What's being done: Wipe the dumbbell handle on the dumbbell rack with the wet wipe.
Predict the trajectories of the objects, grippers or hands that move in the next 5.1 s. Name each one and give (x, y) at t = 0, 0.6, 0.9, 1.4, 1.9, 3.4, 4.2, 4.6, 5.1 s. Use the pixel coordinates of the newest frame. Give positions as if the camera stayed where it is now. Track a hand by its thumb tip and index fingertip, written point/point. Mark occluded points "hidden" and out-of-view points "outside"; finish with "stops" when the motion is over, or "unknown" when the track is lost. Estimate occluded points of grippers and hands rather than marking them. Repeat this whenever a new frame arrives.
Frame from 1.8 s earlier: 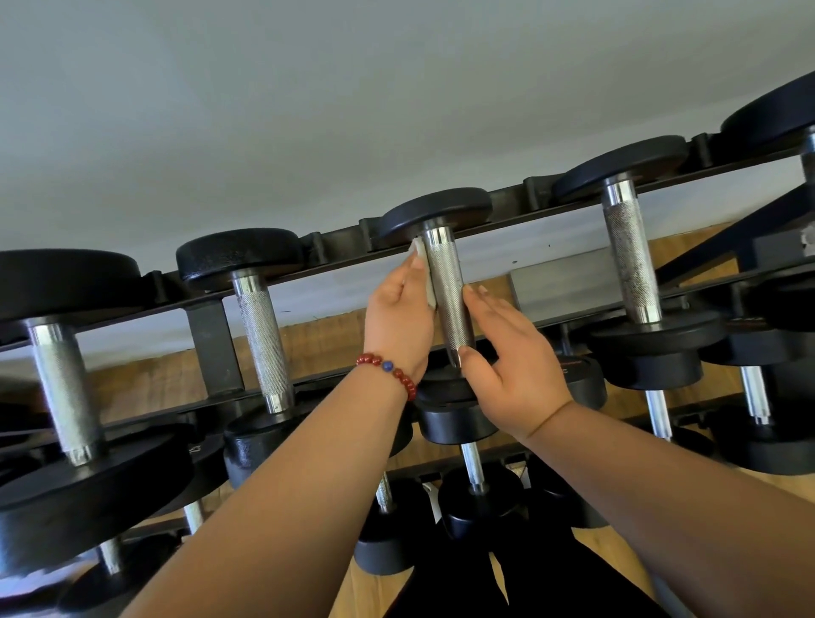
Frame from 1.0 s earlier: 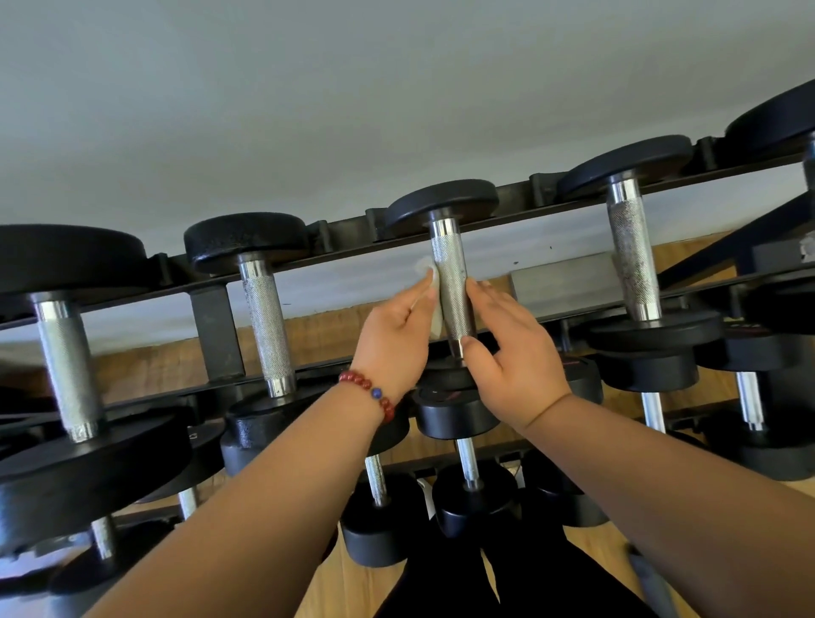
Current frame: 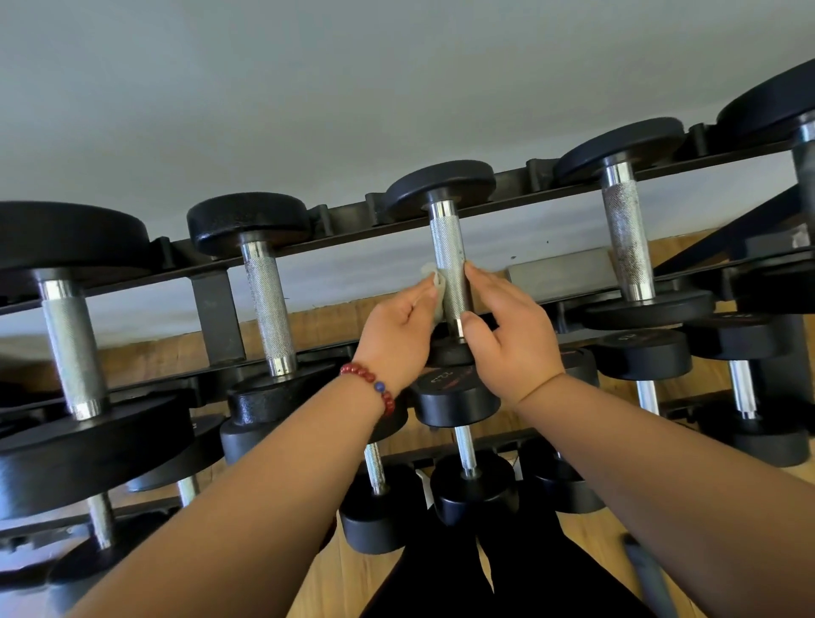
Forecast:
white wet wipe: (437, 283) (430, 269) (461, 243) (463, 229) (469, 272) (454, 266) (438, 289) (443, 301) (444, 272)
left hand: (438, 285)/(456, 274) (427, 289)/(442, 257) (448, 279)/(453, 231) (420, 255)/(459, 205) (439, 293)/(462, 263) (450, 295)/(435, 214) (421, 318)/(413, 290) (422, 316)/(410, 286) (414, 317)/(403, 290)
right hand: (466, 308)/(460, 260) (468, 304)/(464, 264) (480, 307)/(482, 270) (476, 308)/(476, 272) (479, 307)/(477, 276) (488, 281)/(470, 241) (458, 290)/(420, 273) (469, 299)/(439, 301) (461, 266)/(429, 265)

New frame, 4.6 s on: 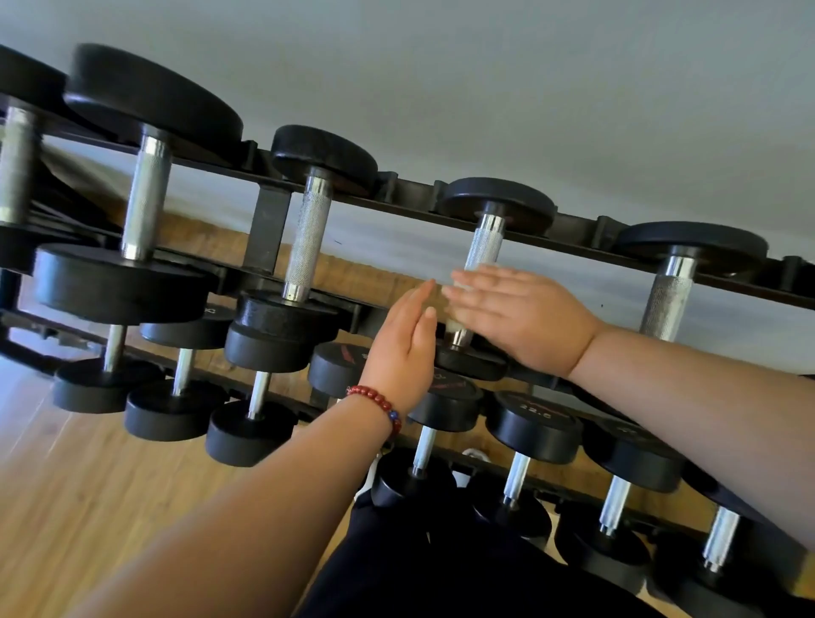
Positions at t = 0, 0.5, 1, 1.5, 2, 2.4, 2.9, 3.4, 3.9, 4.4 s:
white wet wipe: (452, 306) (467, 282) (461, 331) (462, 273) (486, 258) (489, 269) (480, 272) (493, 239) (488, 259) (475, 304)
left hand: (427, 310)/(431, 280) (419, 307)/(424, 280) (423, 303)/(423, 275) (420, 300)/(424, 275) (436, 291)/(442, 266) (422, 289)/(435, 266) (430, 292)/(442, 270) (432, 292)/(444, 270) (434, 295)/(443, 268) (435, 309)/(440, 283)
right hand: (475, 316)/(450, 304) (484, 283)/(457, 269) (481, 316)/(453, 311) (482, 281)/(460, 261) (485, 267)/(490, 237) (501, 244)/(474, 246) (470, 255)/(475, 244) (485, 218)/(487, 224) (472, 247)/(480, 247) (459, 280)/(474, 283)

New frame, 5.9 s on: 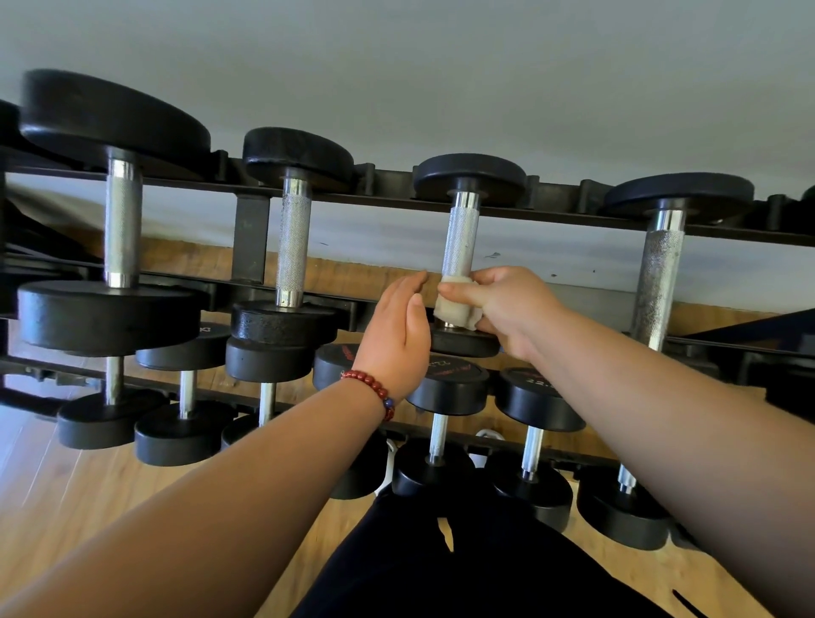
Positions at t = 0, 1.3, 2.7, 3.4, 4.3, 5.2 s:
white wet wipe: (455, 303) (476, 279) (487, 266) (482, 281) (480, 302) (477, 302)
left hand: (418, 296)/(424, 273) (426, 281)/(425, 257) stops
right hand: (435, 289)/(446, 282) (461, 251)/(458, 253) (485, 253)/(467, 240) (471, 271)/(452, 251) (467, 298)/(448, 287) (467, 312)/(450, 297)

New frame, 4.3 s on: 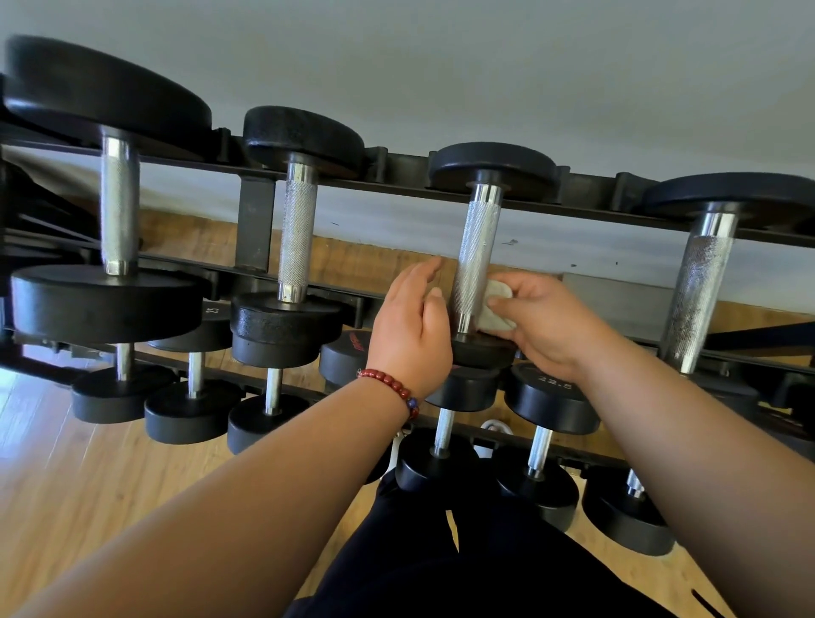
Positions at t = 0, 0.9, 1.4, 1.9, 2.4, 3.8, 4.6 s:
white wet wipe: (495, 307) (493, 307) (477, 278) (437, 225) (460, 229) (448, 294) (445, 300)
left hand: (432, 289)/(440, 258) (434, 289)/(443, 257) (443, 263)/(447, 245) (430, 208)/(433, 216) (460, 211)/(480, 210) (453, 276)/(476, 279) (459, 278)/(478, 289)
right hand: (482, 301)/(462, 289) (481, 316)/(463, 300) (483, 283)/(471, 243) (466, 263)/(500, 227) (475, 277)/(498, 237) (486, 293)/(493, 245) (471, 304)/(493, 257)

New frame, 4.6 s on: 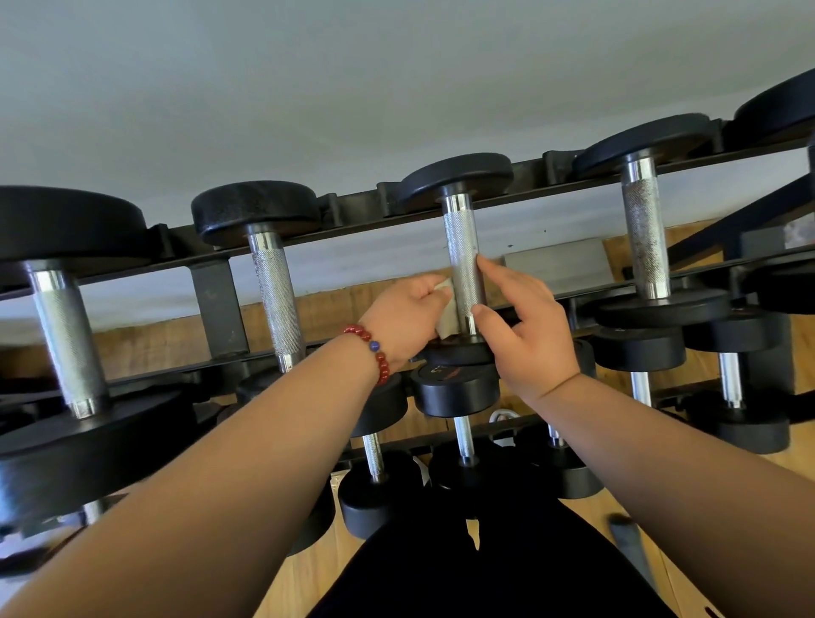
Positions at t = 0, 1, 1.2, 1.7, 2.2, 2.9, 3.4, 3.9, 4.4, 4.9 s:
white wet wipe: (446, 310) (455, 309) (501, 324) (610, 318) (648, 249) (670, 184) (668, 194) (660, 207) (664, 196) (671, 212)
left hand: (453, 285)/(471, 289) (423, 343)/(441, 297) (468, 377)/(485, 318) (565, 397)/(597, 323) (603, 293)/(644, 221) (638, 220)/(657, 154) (614, 225)/(663, 172) (597, 248)/(657, 205) (608, 218)/(661, 172) (628, 238)/(677, 186)
right hand: (478, 303)/(475, 255) (499, 328)/(500, 283) (536, 353)/(528, 302) (671, 362)/(649, 305) (683, 279)/(679, 232) (667, 268)/(698, 204) (674, 272)/(693, 213) (671, 277)/(697, 213) (685, 274)/(688, 222) (663, 281)/(685, 242)

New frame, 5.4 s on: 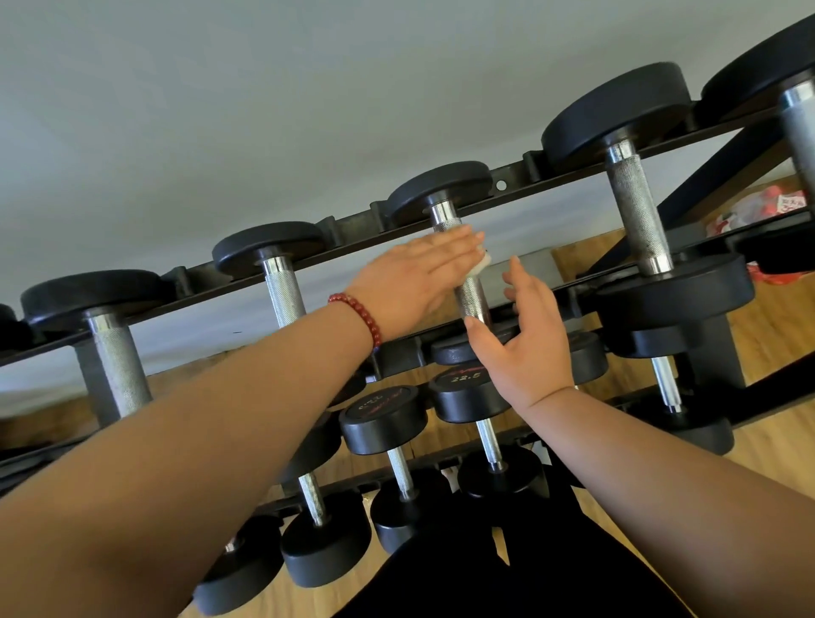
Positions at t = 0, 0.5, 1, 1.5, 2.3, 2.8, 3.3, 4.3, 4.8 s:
white wet wipe: (480, 264) (480, 266) (481, 269) (483, 275) (454, 264) (444, 280) (432, 271) (431, 281) (435, 243)
left hand: (441, 279)/(473, 240) (452, 275)/(475, 232) (447, 286)/(479, 247) (466, 293)/(482, 251) (454, 295)/(439, 266) (430, 296)/(418, 273) (423, 304)/(413, 276) stops
right hand: (465, 317)/(512, 256) (466, 315)/(501, 268) (465, 314)/(505, 265) (467, 313)/(503, 262) (466, 284)/(456, 265) (464, 293)/(439, 280) (464, 270)/(431, 261) (467, 261)/(432, 263) (467, 279)/(433, 273)

